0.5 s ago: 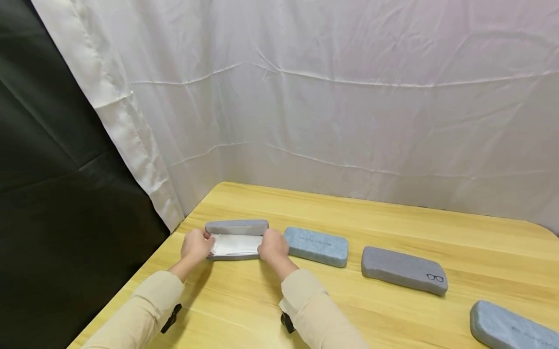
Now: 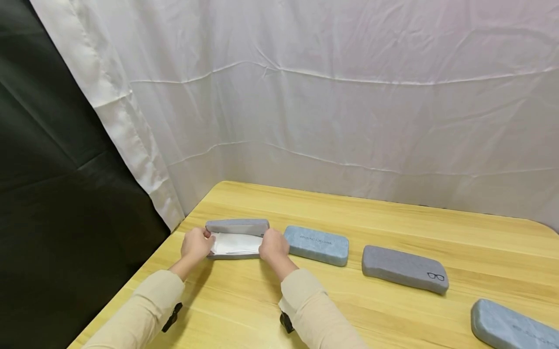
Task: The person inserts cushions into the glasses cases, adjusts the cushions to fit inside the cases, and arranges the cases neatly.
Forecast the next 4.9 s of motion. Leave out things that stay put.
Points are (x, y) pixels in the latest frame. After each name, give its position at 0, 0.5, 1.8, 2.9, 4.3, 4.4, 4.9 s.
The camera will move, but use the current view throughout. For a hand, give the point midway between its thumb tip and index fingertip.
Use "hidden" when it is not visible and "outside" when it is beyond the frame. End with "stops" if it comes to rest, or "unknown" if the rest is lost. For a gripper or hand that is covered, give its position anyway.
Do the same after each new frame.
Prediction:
left hand: (213, 239) (214, 239) (228, 251) (212, 243) unknown
right hand: (266, 248) (267, 242) (253, 255) (259, 221) (258, 224) (258, 225) (256, 228)

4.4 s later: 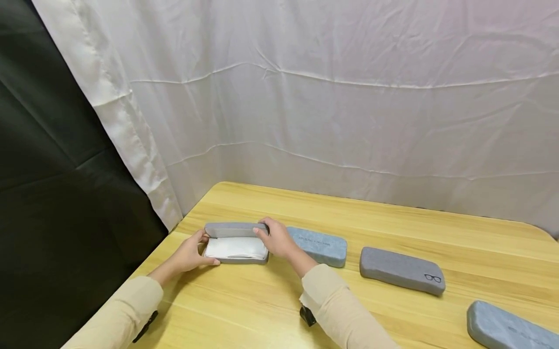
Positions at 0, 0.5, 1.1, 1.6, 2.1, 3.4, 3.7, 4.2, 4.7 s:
right hand: (257, 226) (255, 229) (253, 233) (253, 237) (252, 243) (251, 254) stops

